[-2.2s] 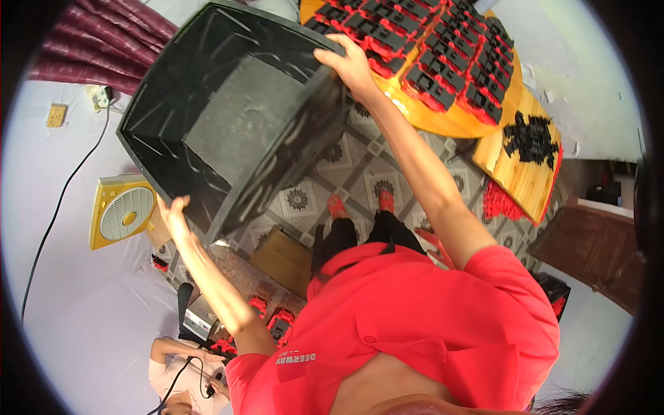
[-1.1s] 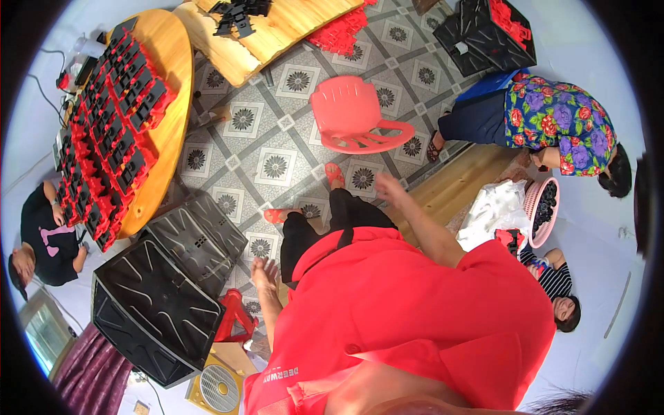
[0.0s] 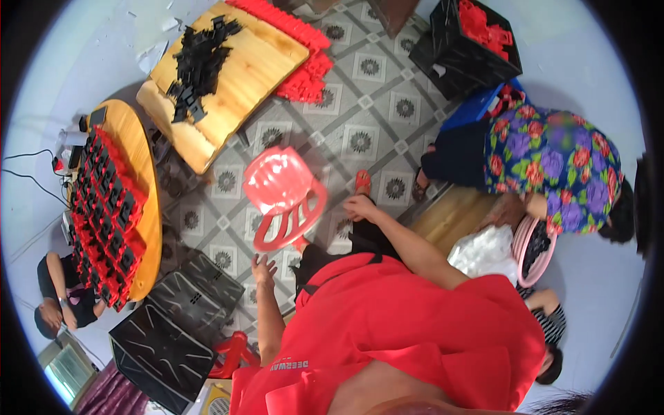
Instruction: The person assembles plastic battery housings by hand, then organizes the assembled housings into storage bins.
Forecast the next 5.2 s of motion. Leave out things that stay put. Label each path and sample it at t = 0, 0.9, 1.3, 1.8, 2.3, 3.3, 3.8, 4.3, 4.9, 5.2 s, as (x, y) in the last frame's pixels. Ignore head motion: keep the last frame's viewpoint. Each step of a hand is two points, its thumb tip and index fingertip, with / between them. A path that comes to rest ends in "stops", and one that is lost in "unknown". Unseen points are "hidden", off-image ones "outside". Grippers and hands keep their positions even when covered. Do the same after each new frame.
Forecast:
left hand: (265, 255)/(257, 254) (317, 112)/(314, 118) outside/(339, 2) outside outside outside outside outside unknown
right hand: (344, 205)/(344, 208) (412, 66)/(410, 67) (438, 78)/(438, 80) outside outside outside outside outside outside outside

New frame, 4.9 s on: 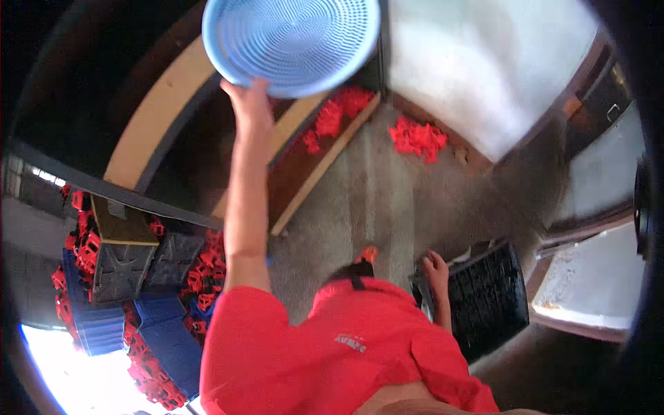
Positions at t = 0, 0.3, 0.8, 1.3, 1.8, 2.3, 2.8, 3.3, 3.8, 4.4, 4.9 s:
round blue plastic basket: (290, 33) (259, 103) (275, 126) (324, 142) (324, 142) hidden hidden hidden hidden hidden hidden
black crate of black plastic parts: (479, 301) (479, 301) (479, 301) (475, 317) (466, 301) (457, 364) outside outside outside outside outside
left hand: (267, 80)/(243, 74) (236, 127)/(235, 122) (267, 144)/(262, 136) (431, 227)/(435, 221) (474, 261)/(478, 252) (488, 310)/(495, 307) outside outside outside unknown
right hand: (425, 260)/(428, 253) (407, 270)/(413, 263) (418, 298)/(425, 296) (472, 353)/(479, 362) (485, 349)/(485, 351) outside outside outside outside unknown

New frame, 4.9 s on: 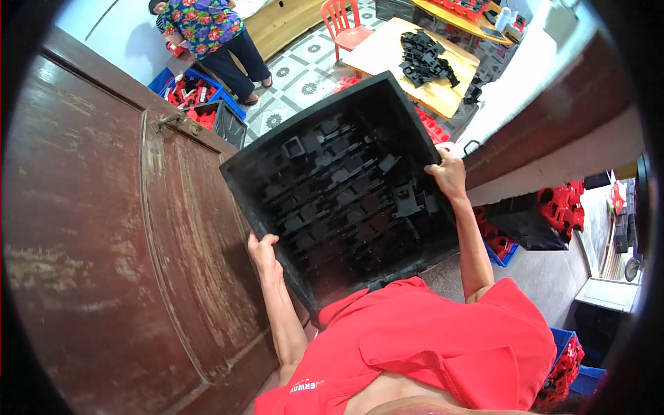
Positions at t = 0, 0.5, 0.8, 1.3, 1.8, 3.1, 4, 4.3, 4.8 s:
black crate of black plastic parts: (340, 195) (342, 82) (357, 50) (368, 37) (376, 61) (295, 67) (324, 78) (383, 69) (437, 66)
pile of black plastic plates: (425, 59) (425, 59) (425, 59) (425, 59) (425, 59) (403, 80) (388, 68) stops
left hand: (274, 236)/(263, 219) (279, 115)/(276, 103) (300, 74)/(301, 68) (330, 47)/(332, 44) (333, 49)/(338, 51) (412, 103)/(425, 108) (349, 61)/(349, 72) (367, 57)/(354, 70) (425, 72)/(424, 82)
right hand: (429, 166)/(432, 150) (433, 107)/(439, 97) (427, 81)/(432, 77) (421, 56)/(429, 54) (414, 39)/(426, 39) (286, 35)/(293, 44) (334, 29)/(351, 36) (396, 11)/(413, 14) (434, 21)/(437, 16)

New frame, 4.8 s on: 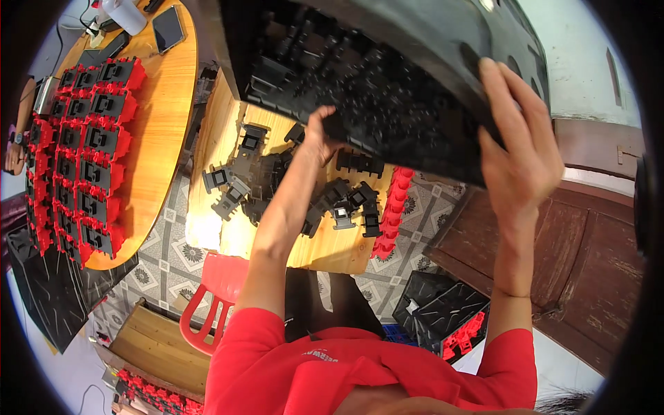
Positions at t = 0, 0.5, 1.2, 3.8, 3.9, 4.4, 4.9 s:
black crate of black plastic parts: (379, 83) (352, 82) (359, 66) (393, 86) stops
red plastic chair: (216, 294) (216, 294) (216, 294) (216, 294) (216, 294) (224, 303) (242, 326)
left hand: (330, 107)/(342, 110) (313, 96)/(328, 90) (301, 120)/(312, 129) (246, 322)/(221, 323) (232, 328)/(207, 336) (233, 351)/(220, 355) (252, 371)/(235, 377)
right hand: (500, 113)/(485, 69) (381, 90)/(370, 69) (455, 281)/(464, 282) (411, 304)/(412, 305) (397, 314)/(399, 316) (356, 271)/(354, 263) (335, 284)/(335, 277)

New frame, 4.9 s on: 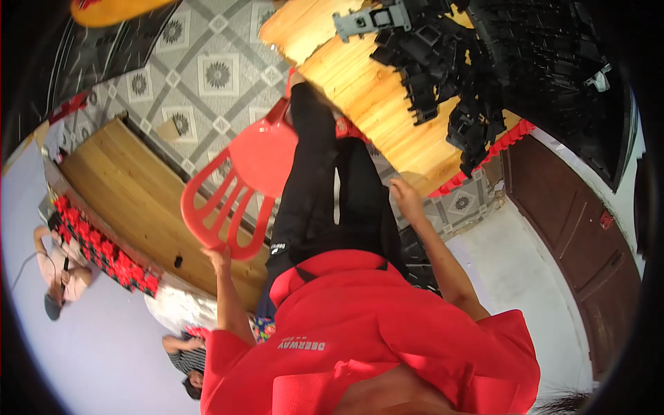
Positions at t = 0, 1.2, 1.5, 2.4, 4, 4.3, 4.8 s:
left hand: (223, 239)/(198, 238) (296, 99)/(300, 83) (318, 67)/(313, 46) (356, 55)/(353, 36) (353, 134)/(360, 124) (360, 148)/(369, 135) (353, 187)/(365, 176)
right hand: (393, 187)/(394, 180) (327, 111)/(332, 104) (365, 46)/(370, 40) (375, 168)/(387, 175) (379, 134)/(375, 147) (363, 151)/(363, 158) (344, 189)/(354, 189)

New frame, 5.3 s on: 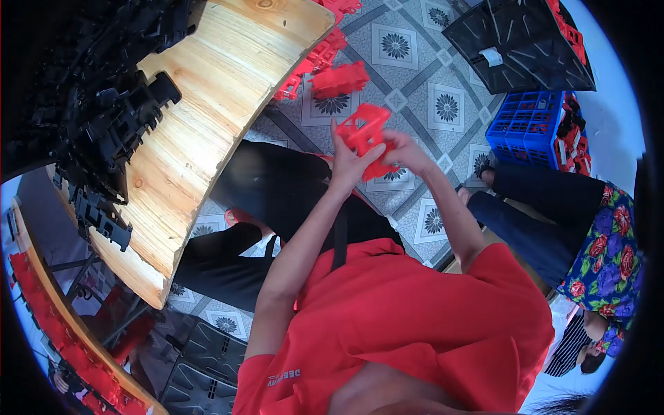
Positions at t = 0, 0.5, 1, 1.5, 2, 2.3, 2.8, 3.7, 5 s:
red plastic housing: (366, 140) (150, 251) (146, 224) (149, 203) (125, 237) (126, 251) (183, 301) (177, 305) (165, 315)
stack of red plastic housings: (339, 80) (339, 80) (345, 65) (372, 85) (57, 142) (42, 157) stops
black plastic plate: hidden hidden hidden hidden hidden hidden (100, 202) (142, 211) (149, 295)
left hand: (381, 147)/(339, 120) (123, 250)/(124, 245) (127, 235)/(119, 235) (140, 220)/(115, 231) (134, 264)/(110, 257) (131, 297)/(117, 255) (183, 334)/(162, 287) (180, 334)/(158, 309) (178, 323)/(143, 309)
right hand: (387, 157)/(376, 137) (353, 100)/(349, 64) (338, 99)/(325, 75) (396, 84)/(399, 74) outside unknown

